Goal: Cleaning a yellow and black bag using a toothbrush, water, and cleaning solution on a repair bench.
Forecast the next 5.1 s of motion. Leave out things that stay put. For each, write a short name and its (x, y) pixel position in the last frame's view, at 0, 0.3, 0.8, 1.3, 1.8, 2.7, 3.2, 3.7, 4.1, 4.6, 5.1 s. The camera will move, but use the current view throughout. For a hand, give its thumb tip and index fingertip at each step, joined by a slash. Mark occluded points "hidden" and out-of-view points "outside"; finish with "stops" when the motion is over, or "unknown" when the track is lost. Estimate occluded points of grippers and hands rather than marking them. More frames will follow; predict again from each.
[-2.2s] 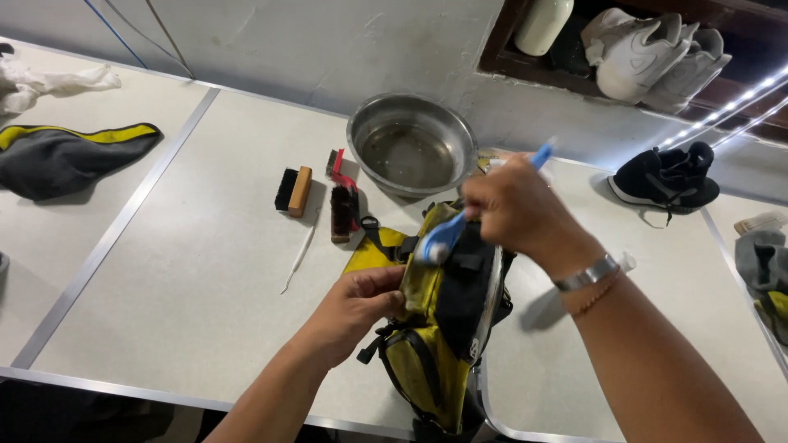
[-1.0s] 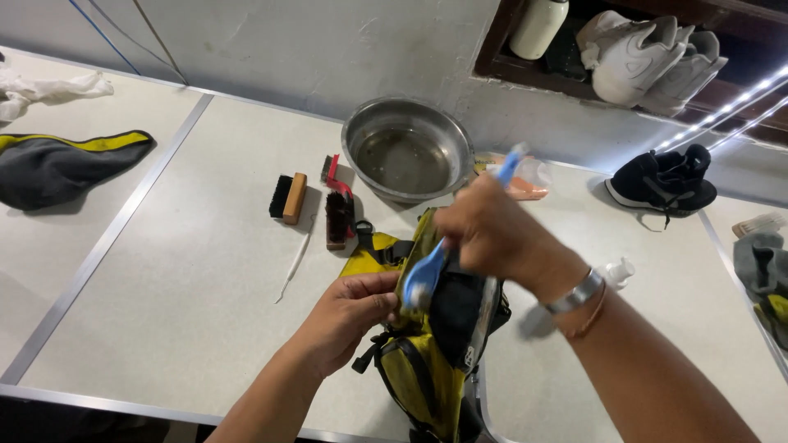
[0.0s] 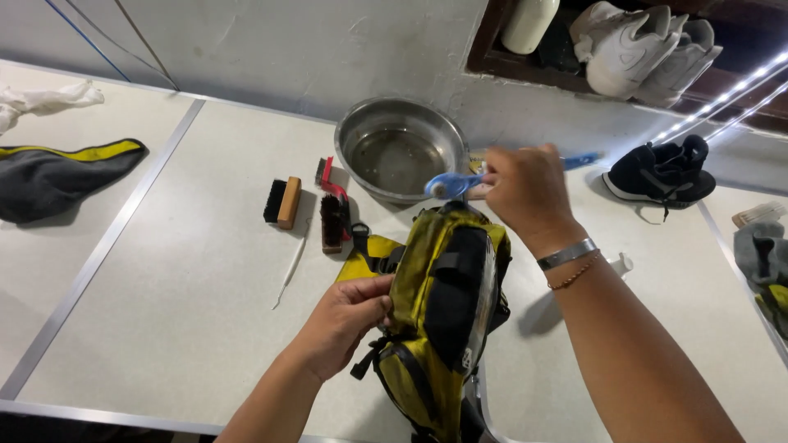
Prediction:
blue long-handled brush: (511, 175) (504, 191) (518, 246) (498, 240) (497, 253) (507, 248) (517, 245) (525, 253) (541, 267) (523, 299) (514, 342)
left hand: (392, 306)/(416, 279) (374, 231)/(377, 228) (423, 215)/(435, 228) (416, 215)/(432, 222) (411, 218)/(425, 225) (407, 222)/(418, 228) (409, 222)/(423, 230) (468, 299)/(456, 228) (395, 255)/(405, 255) (392, 248)/(400, 255) (390, 246)/(401, 251)
right hand: (492, 166)/(493, 186) (497, 182)/(491, 185) (491, 238)/(481, 220) (476, 236)/(448, 226) (490, 250)/(436, 230) (502, 252)/(456, 234) (515, 246)/(460, 223) (527, 252)/(518, 226) (523, 262)/(490, 244) (525, 301)/(456, 264) (515, 347)/(448, 316)

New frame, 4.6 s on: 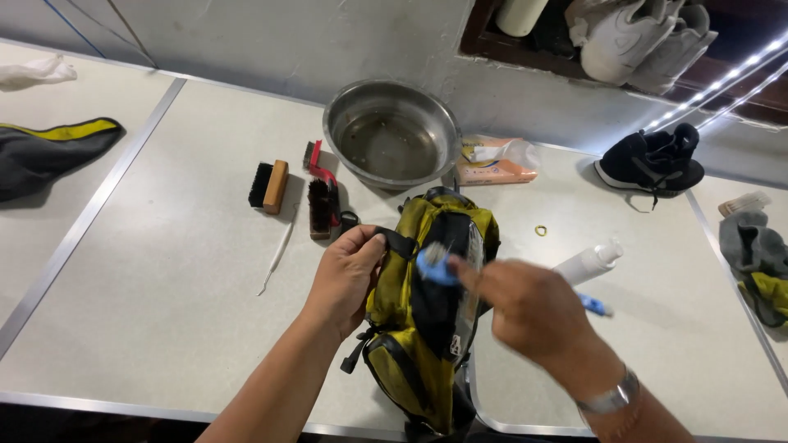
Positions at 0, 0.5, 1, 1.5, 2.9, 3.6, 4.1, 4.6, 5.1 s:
blue long-handled brush: (515, 287) (505, 330) (487, 275) (487, 303) (478, 326) (482, 309) (488, 312) stops
left hand: (382, 235)/(391, 242) (380, 233)/(391, 238) (447, 351)/(454, 315) (381, 305)/(390, 304) (383, 315)/(388, 301) stops
right hand: (516, 289)/(447, 251) (506, 335)/(439, 304) (462, 263)/(453, 224) (471, 297)/(429, 259) (468, 327)/(410, 281) (476, 307)/(422, 262) stops

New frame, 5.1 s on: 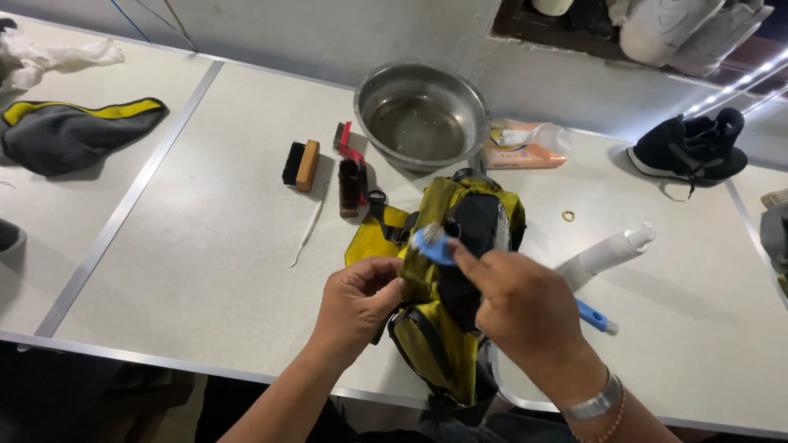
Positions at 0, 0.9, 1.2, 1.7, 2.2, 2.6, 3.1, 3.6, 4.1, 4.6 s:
blue long-handled brush: (512, 287) (505, 305) (503, 304) (506, 296) (545, 314) (494, 384) (547, 422) (595, 333) (591, 323) (589, 322)
left hand: (407, 281)/(413, 269) (410, 284)/(415, 269) (409, 281)/(416, 267) (406, 282)/(414, 271) (402, 323)/(396, 308) (429, 345)/(408, 317) (418, 341)/(406, 315) (429, 323)/(418, 315) (414, 319)/(407, 310) (401, 312)/(403, 311)
right hand: (505, 283)/(453, 239) (495, 304)/(440, 263) (493, 306)/(438, 258) (493, 287)/(443, 250) (534, 307)/(527, 268) (470, 365)/(464, 320) (522, 407)/(511, 359) (588, 327)/(574, 302) (580, 305)/(574, 296) (616, 294)/(658, 286)

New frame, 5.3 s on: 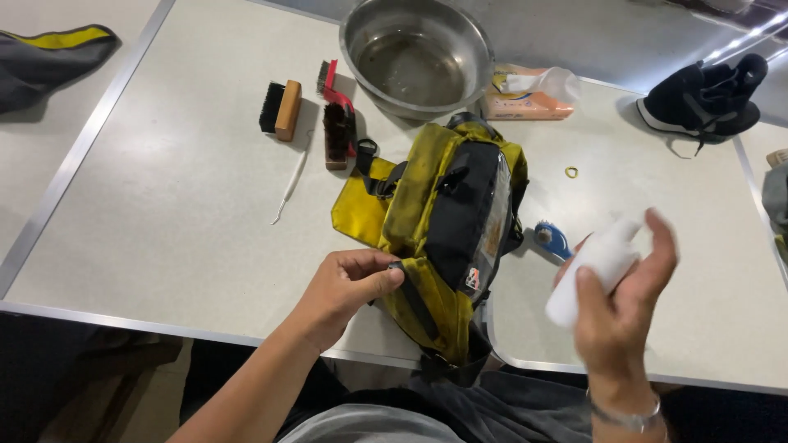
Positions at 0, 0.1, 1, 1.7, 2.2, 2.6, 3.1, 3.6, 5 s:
blue long-handled brush: (584, 277) (584, 277) (584, 277) (584, 277) (599, 290) (509, 334) (504, 354) (510, 360) (510, 362)
white pump bottle: (593, 271) (510, 332) (486, 313) (659, 231) stops
right hand: (582, 272)/(637, 221) (491, 340)/(513, 276) (456, 328)/(502, 248) (635, 237)/(721, 234) (588, 292)/(598, 289) (489, 328)/(483, 330) (478, 344)/(478, 351) (479, 349)/(479, 354) (480, 345)/(484, 360)

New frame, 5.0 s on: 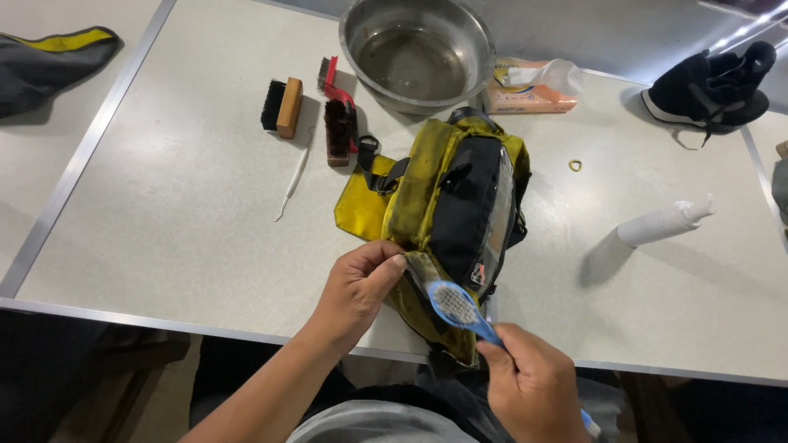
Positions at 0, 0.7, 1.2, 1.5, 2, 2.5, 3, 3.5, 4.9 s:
blue long-handled brush: (512, 357) (494, 332) (498, 333) (516, 363) (590, 290) stops
gray cloth: (597, 409) (597, 409) (597, 409) (597, 409) (597, 409) (535, 408) (446, 303) (474, 352) (528, 400)
left hand: (402, 258)/(405, 273) (404, 258)/(410, 272) (405, 259)/(410, 276) (400, 258)/(403, 273) (398, 277)/(409, 267) (401, 272)/(410, 267) (401, 270)/(416, 268) (401, 268)/(406, 270) (419, 281)/(396, 275)
right hand: (483, 340)/(487, 355) (467, 317)/(482, 341) (470, 318)/(486, 345) (481, 348)/(489, 367) (586, 277)/(577, 279) outside/(503, 439) (392, 323)/(412, 271) (485, 402)/(457, 357) (605, 310)/(614, 286)

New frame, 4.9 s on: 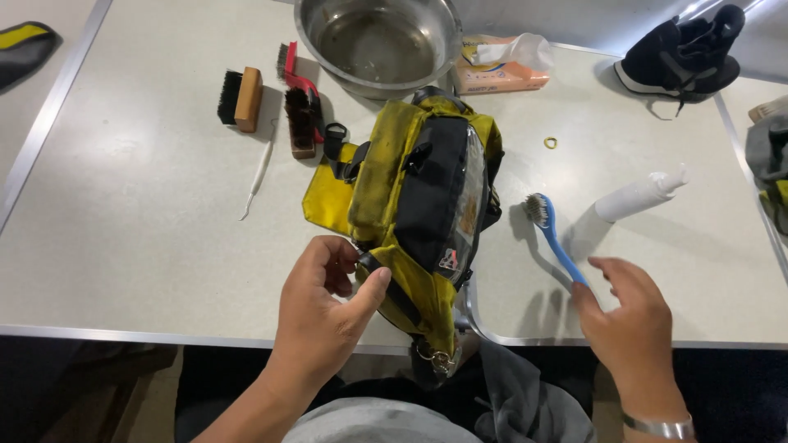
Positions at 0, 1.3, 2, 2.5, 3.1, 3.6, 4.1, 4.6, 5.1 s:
yellow and black bag: (416, 219) (408, 219) (406, 217) (410, 218) (409, 197) (407, 197) stops
blue long-handled brush: (571, 266) (474, 205) (473, 181) (468, 196) (471, 173) (463, 172) (461, 162) (465, 155) (464, 175)
left hand: (383, 273)/(359, 269) (377, 264)/(380, 263) (374, 266)/(381, 260) (374, 264)/(383, 261) (373, 211)/(385, 214) (367, 210)/(379, 212) stops
right hand: (580, 288)/(588, 264) (443, 251)/(430, 262) (416, 228)/(413, 234) (428, 242)/(423, 267) (415, 211)/(417, 225) (407, 218)/(415, 234) (402, 194)/(405, 209) (408, 178)/(398, 192) (414, 217)/(412, 232)

